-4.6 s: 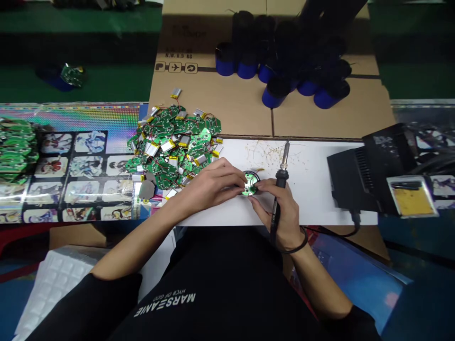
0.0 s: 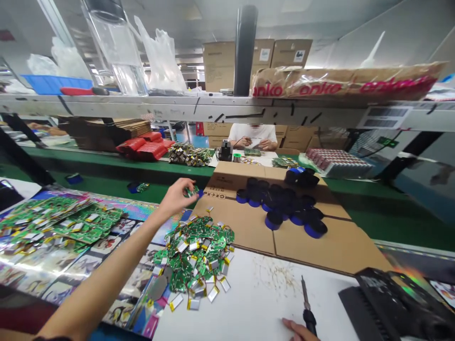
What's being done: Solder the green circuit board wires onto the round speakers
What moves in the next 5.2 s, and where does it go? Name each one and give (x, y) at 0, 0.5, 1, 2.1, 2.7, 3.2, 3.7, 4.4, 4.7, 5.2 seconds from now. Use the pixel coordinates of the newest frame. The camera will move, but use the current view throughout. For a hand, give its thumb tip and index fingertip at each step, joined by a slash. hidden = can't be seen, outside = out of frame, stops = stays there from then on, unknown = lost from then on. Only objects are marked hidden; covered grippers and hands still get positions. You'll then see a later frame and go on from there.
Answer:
black soldering iron: hidden hidden (313, 327) (315, 330) (319, 310) (341, 321) (312, 310) (308, 303) (295, 308) (278, 300)
round blue speaker: (196, 192) (182, 199) stops
green circuit board with battery: (191, 192) (181, 196) stops
round blue speaker: (242, 196) (242, 196) (240, 213) (254, 298) (254, 298) (254, 298) (254, 298) (256, 297) (252, 304) (257, 297)
green circuit board with battery: hidden hidden hidden (238, 233) (279, 297) (284, 313) (270, 303) (280, 304) (268, 309) (258, 302)
left hand: (197, 195)/(191, 193) (215, 192)/(215, 182) (242, 224)/(243, 202) (240, 237)/(235, 231) (293, 304)/(292, 278) (290, 267)/(283, 266) (277, 297)/(277, 281) (245, 307)/(250, 310) (254, 299)/(250, 299) (258, 295)/(248, 293)

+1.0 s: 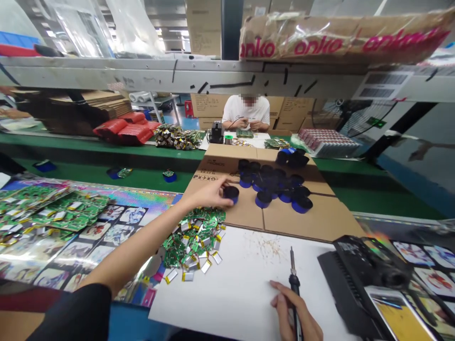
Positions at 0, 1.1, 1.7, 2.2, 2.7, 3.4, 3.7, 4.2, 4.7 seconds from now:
black soldering iron: (294, 286) (295, 289) (300, 274) (318, 281) (294, 274) (291, 268) (279, 273) (265, 268) (269, 267)
round blue speaker: (230, 194) (243, 269) (243, 269) (243, 269) (243, 269) (245, 267) (242, 273) (245, 267) (247, 266)
green circuit board with battery: hidden (229, 213) (266, 266) (270, 278) (257, 271) (266, 271) (255, 276) (247, 271) (248, 272)
left hand: (232, 204)/(233, 184) (230, 217)/(226, 211) (277, 271)/(277, 249) (276, 240)/(270, 240) (264, 266)/(264, 253) (235, 276)/(240, 278) (243, 269)/(240, 269) (246, 266)/(238, 265) (247, 270)/(242, 270)
right hand: (279, 298)/(277, 286) (280, 298)/(276, 285) (265, 277)/(278, 276) (277, 277)/(298, 281) (254, 283)/(271, 272) (260, 284)/(272, 269) (252, 290)/(261, 273) (244, 281)/(247, 267) (248, 277)/(250, 269)

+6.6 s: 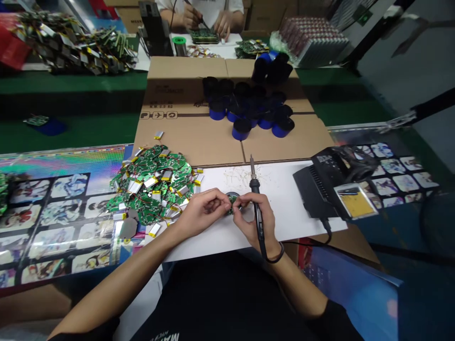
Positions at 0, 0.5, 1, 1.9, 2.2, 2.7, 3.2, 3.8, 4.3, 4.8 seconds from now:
black soldering iron: (256, 192) (295, 202) (289, 200) (294, 203) (257, 191) (274, 199) (289, 214) (266, 222) (265, 222) (285, 218)
right hand: (236, 206)/(240, 199) (298, 209)/(286, 194) (285, 201)/(289, 196) (286, 211)/(285, 198) (230, 207)/(240, 199) (256, 215)/(261, 207) (288, 212)/(290, 211) (264, 223)/(266, 219) (263, 222)/(265, 219) (282, 216)/(287, 213)

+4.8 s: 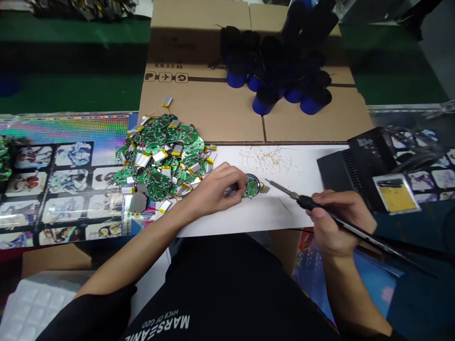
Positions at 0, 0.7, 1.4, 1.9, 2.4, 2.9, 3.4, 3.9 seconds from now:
black soldering iron: (313, 206) (278, 186) (278, 179) (304, 212) (285, 227) (283, 226) (292, 229) (307, 227)
right hand: (309, 203)/(315, 200) (252, 200)/(259, 189) (257, 195)/(258, 184) (307, 222)/(307, 205) (283, 230)/(284, 220) (282, 229)/(281, 221) (291, 233)/(292, 224) (304, 229)/(309, 220)

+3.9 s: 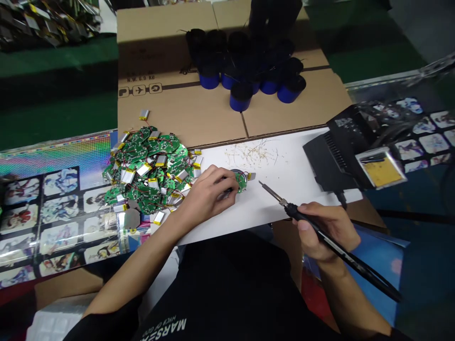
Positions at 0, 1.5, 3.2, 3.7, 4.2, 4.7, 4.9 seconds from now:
black soldering iron: (297, 215) (299, 192) hidden hidden hidden (311, 125) (305, 123)
round blue speaker: (238, 180) (132, 118) outside stops
green circuit board with battery: (240, 182) (120, 112) (23, 100) stops
green circuit board with battery: hidden hidden hidden (141, 123) (175, 92) (260, 140) (246, 142)
green circuit board with battery: hidden hidden hidden (138, 144) (167, 122) (235, 163) (224, 168)
left hand: (234, 190)/(238, 192) (137, 134)/(109, 128) (172, 144)/(174, 144) (144, 127)/(132, 124) (168, 78)/(164, 93) (256, 137)/(249, 137) (237, 153)/(232, 149)
right hand: (294, 218)/(298, 208) (294, 194)/(299, 188) unknown

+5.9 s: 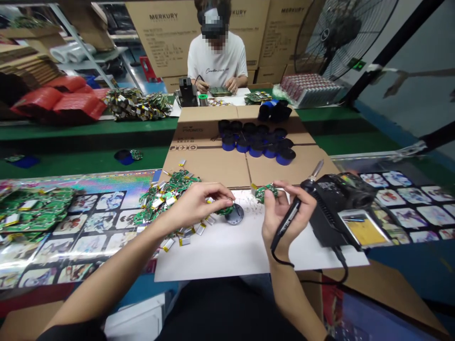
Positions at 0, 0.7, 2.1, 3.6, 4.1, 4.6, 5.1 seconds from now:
black soldering iron: (304, 192) (284, 199) (278, 202) (258, 214) (264, 203) (260, 196) (258, 198)
green circuit board with battery: (266, 193) (252, 206) (249, 205) (239, 216) (237, 215) stops
left hand: (231, 200)/(231, 200) (250, 205)/(256, 189) (248, 207)/(246, 194) (238, 209)/(235, 211) stops
right hand: (264, 192)/(284, 191) (254, 206)/(266, 200) (244, 217)/(261, 204) (243, 226)/(240, 217) (243, 217)/(248, 209) (240, 209)/(251, 202) (239, 212)/(247, 204)

